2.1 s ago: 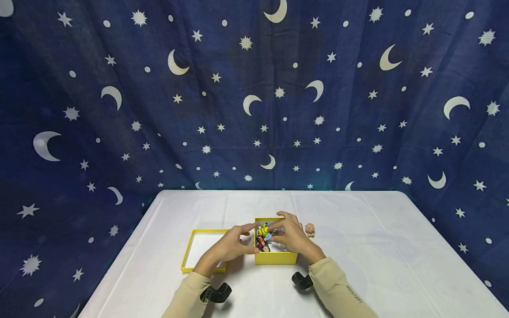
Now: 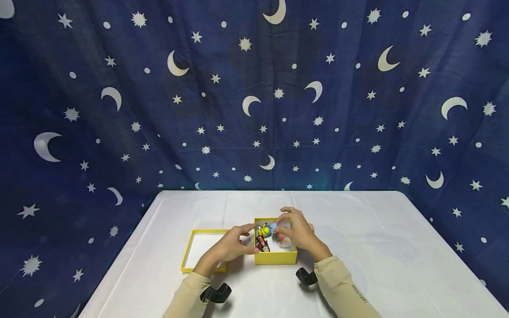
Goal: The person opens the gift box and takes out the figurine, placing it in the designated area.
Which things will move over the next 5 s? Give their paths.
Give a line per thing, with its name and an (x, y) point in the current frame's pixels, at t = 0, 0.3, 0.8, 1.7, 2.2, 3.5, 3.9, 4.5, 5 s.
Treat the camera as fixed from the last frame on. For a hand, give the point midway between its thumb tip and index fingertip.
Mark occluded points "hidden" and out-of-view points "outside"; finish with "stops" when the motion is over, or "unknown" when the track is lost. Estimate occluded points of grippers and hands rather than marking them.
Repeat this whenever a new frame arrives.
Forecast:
small light blue figurine: (274, 227) (279, 222) (285, 219) (302, 213) (311, 214) (321, 219) (321, 223) (321, 228) (322, 230)
right hand: (277, 229) (282, 223) (287, 221) (303, 212) (312, 212) (323, 217) (324, 222) (325, 227) (325, 229)

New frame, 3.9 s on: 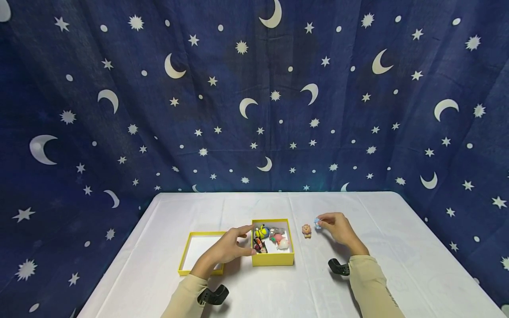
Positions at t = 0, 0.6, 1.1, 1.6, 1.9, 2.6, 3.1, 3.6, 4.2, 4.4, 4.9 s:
right hand: (320, 223) (321, 228) (322, 230) (322, 226) (320, 220) (307, 217) (296, 220) (284, 228) (273, 239) (270, 242) (266, 248)

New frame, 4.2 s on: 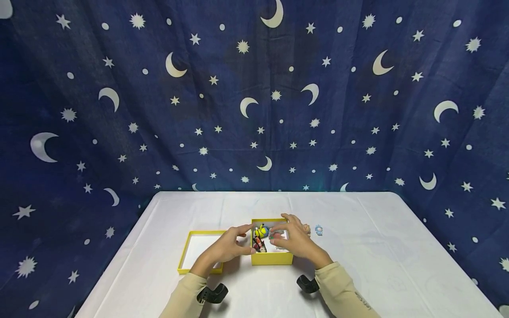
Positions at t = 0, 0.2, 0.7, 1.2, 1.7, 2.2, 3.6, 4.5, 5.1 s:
black-haired figurine in red and black: (259, 245) (259, 245) (259, 245) (259, 245) (259, 244) (259, 243) (261, 237) (272, 219) (280, 213)
right hand: (272, 238) (270, 241) (265, 248) (266, 248) (266, 250) (266, 250) (268, 244) (280, 221) (284, 210)

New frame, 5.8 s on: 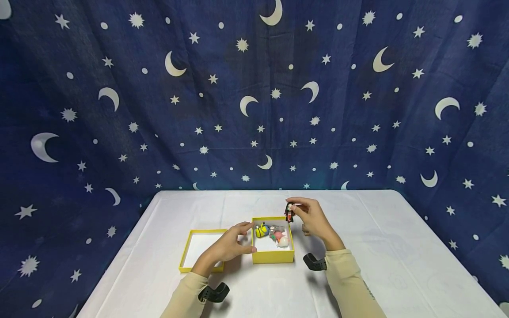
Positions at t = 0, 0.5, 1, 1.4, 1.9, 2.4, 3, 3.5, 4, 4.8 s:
black-haired figurine in red and black: (289, 212) (294, 212) (306, 213) (313, 213) (321, 214) (327, 216) (331, 222) (332, 226) stops
right hand: (290, 205) (295, 203) (308, 204) (315, 205) (324, 204) (329, 207) (331, 212) (331, 218) (332, 219) (334, 221)

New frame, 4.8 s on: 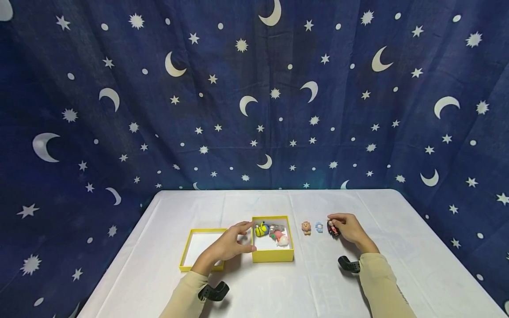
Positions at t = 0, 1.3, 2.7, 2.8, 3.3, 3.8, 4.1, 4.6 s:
right hand: (334, 220) (316, 214) (292, 220) (290, 220) (274, 223) (265, 228) stops

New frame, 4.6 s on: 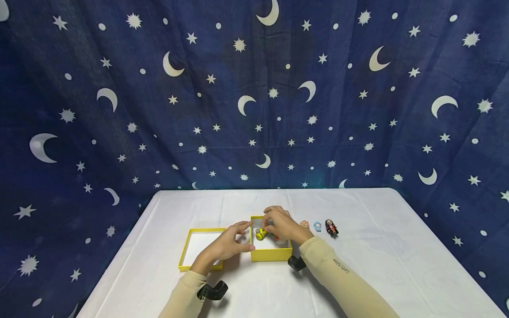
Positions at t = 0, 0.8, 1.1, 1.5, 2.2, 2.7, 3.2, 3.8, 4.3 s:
yellow minion figurine: (262, 233) (263, 234) (262, 234) (262, 234) (264, 224) (269, 216) (277, 213) (288, 211) (298, 210)
right hand: (265, 231) (263, 235) (262, 235) (262, 236) (265, 227) (271, 220) (279, 215) (292, 213) (301, 213)

